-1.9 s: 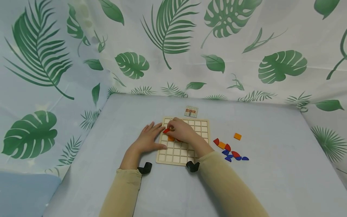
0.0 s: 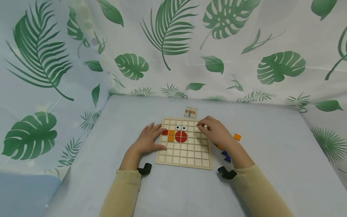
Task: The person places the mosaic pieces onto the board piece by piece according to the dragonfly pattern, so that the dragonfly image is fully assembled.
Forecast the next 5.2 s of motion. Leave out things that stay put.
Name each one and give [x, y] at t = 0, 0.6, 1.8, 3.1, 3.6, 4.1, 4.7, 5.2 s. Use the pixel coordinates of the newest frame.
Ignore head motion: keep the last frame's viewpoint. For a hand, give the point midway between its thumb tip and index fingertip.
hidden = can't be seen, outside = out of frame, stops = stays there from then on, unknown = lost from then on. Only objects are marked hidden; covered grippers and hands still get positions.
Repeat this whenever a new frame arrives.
red quarter-circle tile: [227, 148] [227, 148] [228, 145] [228, 143] [228, 143] [228, 143] [226, 141] [208, 135]
right hand: [203, 127] [236, 140] [232, 145] [234, 143] [234, 143] [234, 144] [232, 141] [215, 136]

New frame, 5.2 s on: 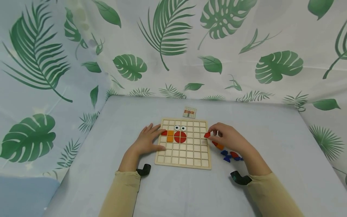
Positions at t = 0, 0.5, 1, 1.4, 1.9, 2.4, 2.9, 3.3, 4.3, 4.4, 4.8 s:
red quarter-circle tile: [207, 135] [192, 133] [176, 136] [166, 137] stops
right hand: [214, 136] [198, 133] [182, 136] [173, 137] [171, 137] [170, 138] [176, 135] [206, 130] [228, 145] stops

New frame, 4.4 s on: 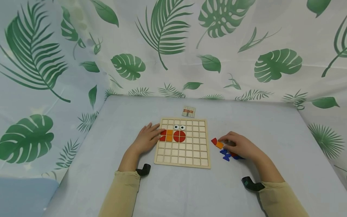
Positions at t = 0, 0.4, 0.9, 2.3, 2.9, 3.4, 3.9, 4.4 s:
orange square tile: [220, 145] [220, 145] [220, 144] [200, 130] [190, 133] stops
right hand: [226, 144] [227, 144] [228, 144] [208, 131] [197, 133] stops

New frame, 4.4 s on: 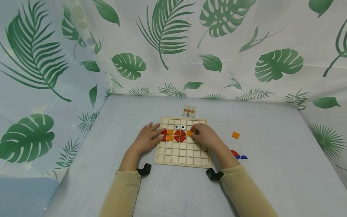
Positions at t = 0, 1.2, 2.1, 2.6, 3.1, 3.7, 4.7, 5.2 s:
orange square tile: [235, 135] hidden [236, 135] [236, 135] [236, 136] [236, 135] [216, 130] [201, 131]
right hand: [196, 133] [225, 137] [242, 134] [241, 136] [243, 136] [242, 136] [223, 132] [208, 131]

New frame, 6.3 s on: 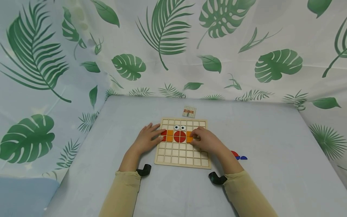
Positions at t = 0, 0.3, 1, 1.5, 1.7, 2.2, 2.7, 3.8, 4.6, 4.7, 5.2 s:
right hand: [196, 140] [196, 140] [195, 140] [198, 138] [209, 132] [220, 138] stops

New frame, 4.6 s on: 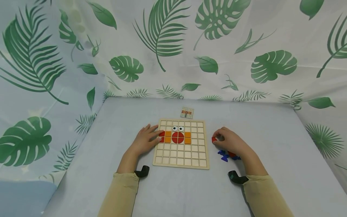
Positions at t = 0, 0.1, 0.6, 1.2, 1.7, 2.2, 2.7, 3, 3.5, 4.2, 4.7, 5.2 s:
red quarter-circle tile: [214, 139] [214, 139] [214, 139] [207, 135] [197, 134] [194, 135] stops
red quarter-circle tile: [232, 155] [232, 155] [232, 155] [232, 155] [232, 155] [232, 155] [232, 155] [232, 155] [232, 155] [232, 155] [232, 153] [230, 147]
right hand: [219, 140] [219, 140] [218, 139] [212, 136] [202, 136] [198, 135] [198, 135] [198, 135] [208, 131] [235, 148] [236, 148] [234, 146]

